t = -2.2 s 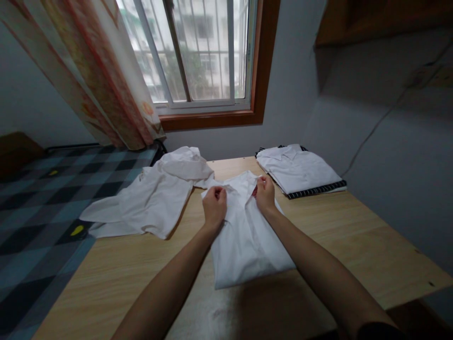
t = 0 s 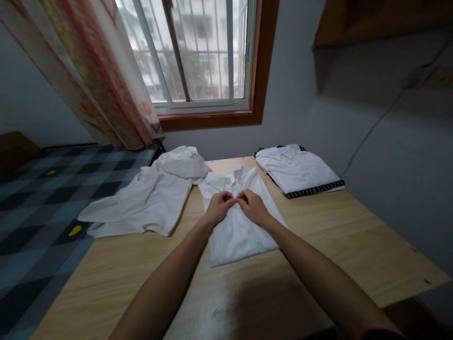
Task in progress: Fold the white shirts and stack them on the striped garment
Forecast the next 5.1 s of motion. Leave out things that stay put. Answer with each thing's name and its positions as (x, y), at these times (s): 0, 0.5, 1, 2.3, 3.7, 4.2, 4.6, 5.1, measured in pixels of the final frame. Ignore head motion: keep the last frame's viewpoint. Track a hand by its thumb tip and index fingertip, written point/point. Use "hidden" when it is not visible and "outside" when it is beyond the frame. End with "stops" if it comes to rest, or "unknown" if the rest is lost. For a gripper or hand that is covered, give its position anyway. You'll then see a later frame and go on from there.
white button-up shirt: (240, 215) (240, 217) (241, 216) (240, 216) (244, 194) (249, 189) (241, 184) (243, 186)
left hand: (239, 200)/(233, 203) (237, 198)/(238, 200) (237, 200)/(236, 200) (238, 201)/(237, 205) (262, 222)/(257, 213) (243, 215)/(249, 217) (232, 203)/(238, 203) (240, 203)/(239, 206)
right hand: (238, 199)/(238, 200) (240, 197)/(239, 198) (238, 197)/(238, 201) (240, 194)/(241, 200) (272, 175)/(269, 180) (273, 177)/(270, 183) (250, 192)/(250, 192) (242, 204)/(242, 205)

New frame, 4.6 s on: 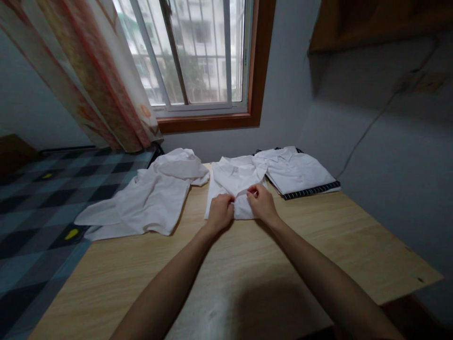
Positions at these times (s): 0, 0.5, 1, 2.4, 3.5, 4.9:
white button-up shirt: (239, 186) (241, 188) (240, 188) (240, 188) (235, 186) (227, 202)
left hand: (230, 205)/(236, 204) (238, 205)/(236, 207) (239, 210)/(236, 208) (241, 206)/(239, 208) (214, 190)/(206, 187) (202, 173)/(193, 149)
right hand: (248, 194)/(248, 194) (240, 205)/(240, 207) (240, 208)/(240, 207) (243, 204)/(242, 207) (256, 200)/(259, 195) (270, 122)/(268, 113)

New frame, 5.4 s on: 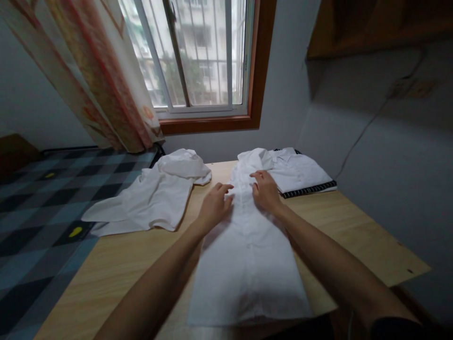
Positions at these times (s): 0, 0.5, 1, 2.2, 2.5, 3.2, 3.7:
left hand: (229, 196)/(233, 189) (233, 208)/(239, 207) (237, 206)/(242, 208) (245, 209)/(245, 210) (243, 209)/(240, 211) (229, 199)/(231, 201) (235, 218)/(235, 220)
right hand: (255, 185)/(248, 177) (246, 209)/(245, 209) (246, 207)/(246, 209) (247, 206)/(245, 209) (246, 207)/(245, 210) (237, 222)/(238, 217) (241, 217)/(240, 217)

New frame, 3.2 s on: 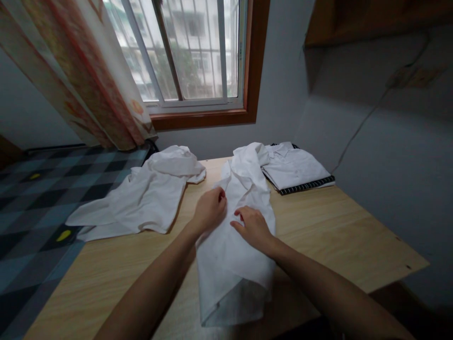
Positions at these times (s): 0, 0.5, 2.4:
left hand: (223, 200)/(225, 201) (230, 219)/(230, 221) (214, 192)/(205, 180)
right hand: (232, 224)/(234, 217) (237, 218)/(235, 218) (265, 189)/(274, 176)

